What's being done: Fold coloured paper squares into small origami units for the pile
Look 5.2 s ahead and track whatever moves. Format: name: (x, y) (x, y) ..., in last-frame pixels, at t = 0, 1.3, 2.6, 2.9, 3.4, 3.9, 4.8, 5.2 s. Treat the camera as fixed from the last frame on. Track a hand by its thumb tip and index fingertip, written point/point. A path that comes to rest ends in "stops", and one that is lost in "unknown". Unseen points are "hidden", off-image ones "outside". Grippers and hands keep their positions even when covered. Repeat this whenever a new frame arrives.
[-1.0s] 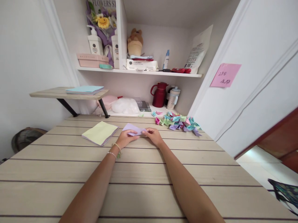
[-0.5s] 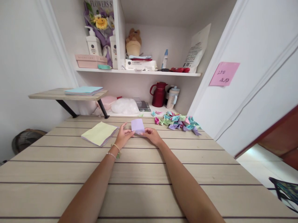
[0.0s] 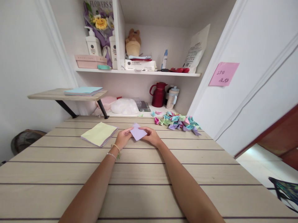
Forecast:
left hand: (135, 134)/(135, 129) (137, 135)/(136, 134) (136, 134)/(134, 128) (138, 139)/(137, 135) stops
right hand: (140, 139)/(139, 130) (143, 132)/(142, 133) (141, 133)/(142, 135) (142, 132)/(143, 133) (141, 135)/(140, 130) (141, 133)/(139, 133) (139, 136)/(138, 135) (139, 136)/(138, 134)

